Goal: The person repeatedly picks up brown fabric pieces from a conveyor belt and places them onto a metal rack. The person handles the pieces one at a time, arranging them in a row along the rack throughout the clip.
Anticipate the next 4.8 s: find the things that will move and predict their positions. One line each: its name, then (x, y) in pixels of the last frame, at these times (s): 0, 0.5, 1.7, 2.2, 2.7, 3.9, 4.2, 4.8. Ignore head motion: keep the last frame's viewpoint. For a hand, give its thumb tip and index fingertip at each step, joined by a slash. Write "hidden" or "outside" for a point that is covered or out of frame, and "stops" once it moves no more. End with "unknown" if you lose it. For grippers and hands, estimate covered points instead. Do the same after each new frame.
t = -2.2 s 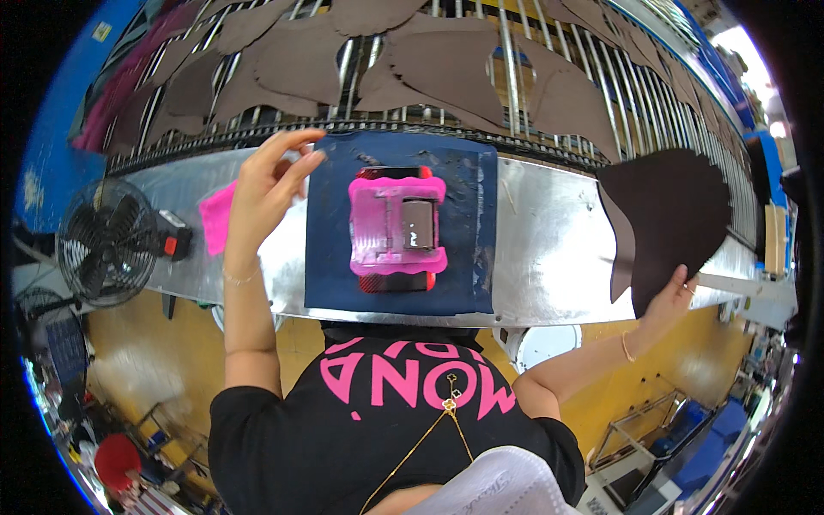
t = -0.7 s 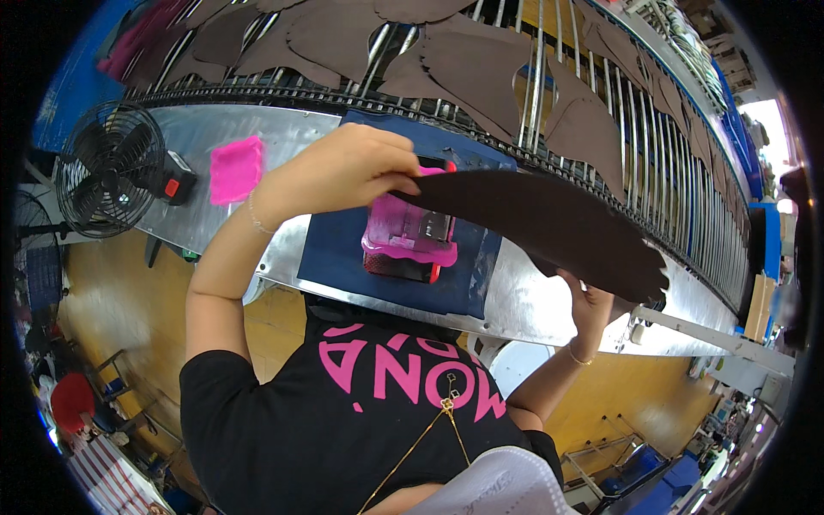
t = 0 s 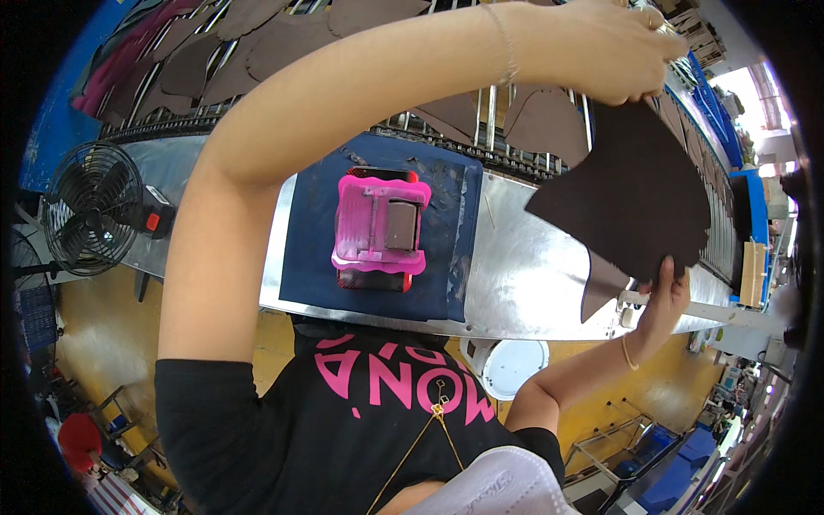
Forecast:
brown scalloped fabric piece: (637, 193) (565, 86) (533, 85) stops
brown scalloped fabric piece: (603, 283) (603, 283) (627, 252) (497, 83) (333, 114) (614, 132) (516, 39) (482, 6)
left hand: (627, 91)/(648, 79) (375, 50)/outside (312, 144)/(310, 94) (305, 115)/(313, 101) (198, 192)/(199, 190) (634, 42)/(635, 35) (611, 7)/outside (333, 14)/outside
right hand: (664, 256)/(667, 254) (554, 119)/(572, 120) (626, 287)/(633, 288) (537, 183)/(554, 165) (418, 215)/(423, 211) (648, 225)/(655, 206) (546, 126)/(547, 126) (494, 50)/(501, 49)

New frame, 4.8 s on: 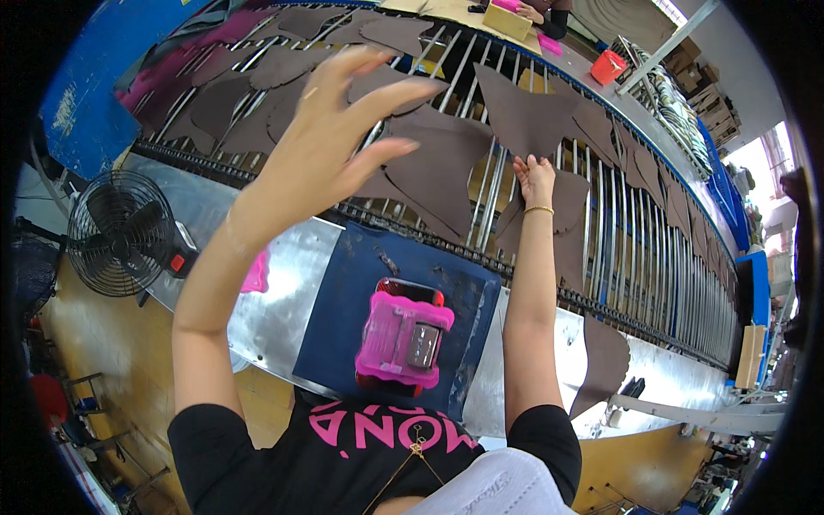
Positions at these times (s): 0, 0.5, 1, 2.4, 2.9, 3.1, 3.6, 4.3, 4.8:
brown scalloped fabric piece: (528, 118) (509, 127) (501, 130) (479, 120) stops
brown scalloped fabric piece: (603, 363) (603, 363) (603, 363) (609, 266) (382, 260) (396, 294) (541, 367) (595, 288) (602, 226)
left hand: (400, 141)/(423, 91) (292, 226)/(278, 188) (288, 236)/(271, 199) (411, 257)/(416, 207) (231, 252)/(233, 241) (267, 272)/(268, 270) (424, 329)/(427, 322) (673, 253)/(691, 253) (443, 239)/(466, 185)
right hand: (529, 156)/(536, 153) (518, 154)/(521, 158) (518, 154)/(530, 161) (612, 350)/(615, 338) (439, 330)/(436, 315) (472, 344)/(461, 332) (558, 386)/(561, 382) (611, 317)/(624, 326) (579, 260)/(587, 253)

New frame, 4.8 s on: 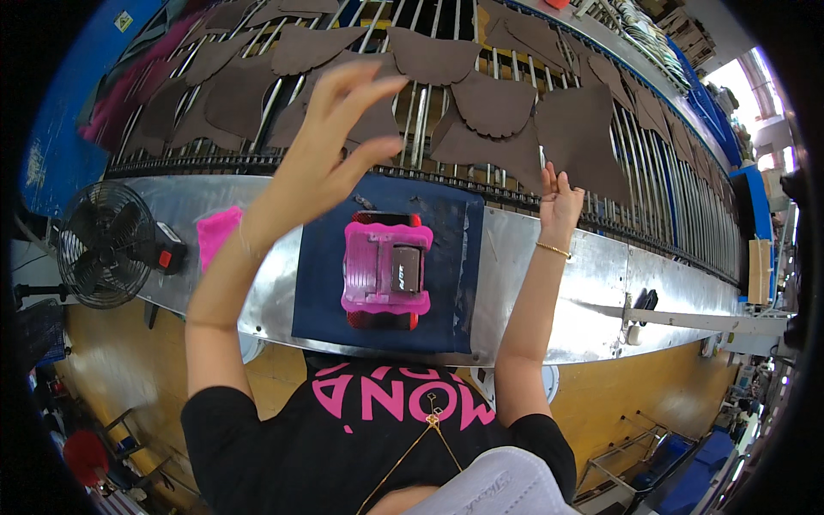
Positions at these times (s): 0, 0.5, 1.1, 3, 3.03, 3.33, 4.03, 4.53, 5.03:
brown scalloped fabric piece: (579, 135) (527, 121) (481, 116) stops
left hand: (398, 146)/(407, 87) (293, 207)/(284, 176) (340, 231)/(353, 222) (346, 229)/(399, 229) (346, 228)/(396, 230) (350, 234)/(372, 227) (281, 297)/(286, 303) (227, 331)/(247, 339) (186, 296)/(175, 295)
right hand: (563, 173)/(570, 166) (507, 138)/(517, 135) (447, 287)/(466, 262) (438, 318)/(456, 292) (438, 319)/(456, 293) (435, 313)/(452, 288) (429, 352)/(448, 347) (350, 382)/(332, 357) (341, 368)/(330, 346)

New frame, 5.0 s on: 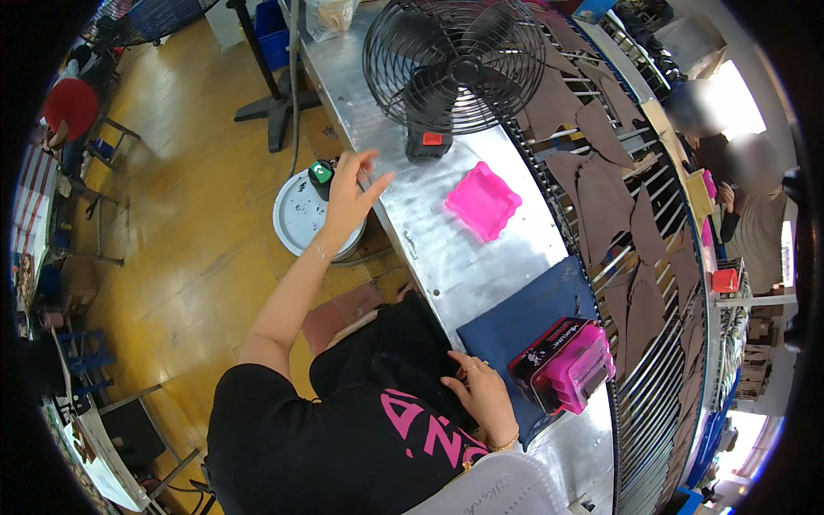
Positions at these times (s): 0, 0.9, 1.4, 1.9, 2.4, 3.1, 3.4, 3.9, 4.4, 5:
small black table fan: (455, 67) (408, 55) (410, 57) (386, 73) (418, 106) (421, 115) (426, 120) (439, 142) (446, 114) (504, 106)
black and red battery pack: (430, 142) (406, 140) (407, 135) (390, 145) hidden hidden hidden hidden hidden (411, 182)
left hand: (389, 175)/(373, 157) (417, 114)/(409, 108) (414, 108)/(400, 92) (391, 136)/(384, 122) (404, 153)/(403, 137) (404, 166)/(413, 149) (406, 168)/(418, 151) (422, 205)/(425, 189) (433, 189)/(428, 167) (420, 208)/(430, 149)
right hand: (446, 379)/(454, 355) (448, 348)/(452, 347) (454, 343)/(458, 348) (440, 343)/(445, 349) (419, 309)/(421, 312) (417, 265)/(421, 267) (429, 245)/(434, 244) (418, 231)/(439, 216) (435, 192)/(450, 160) (448, 183)/(456, 157)

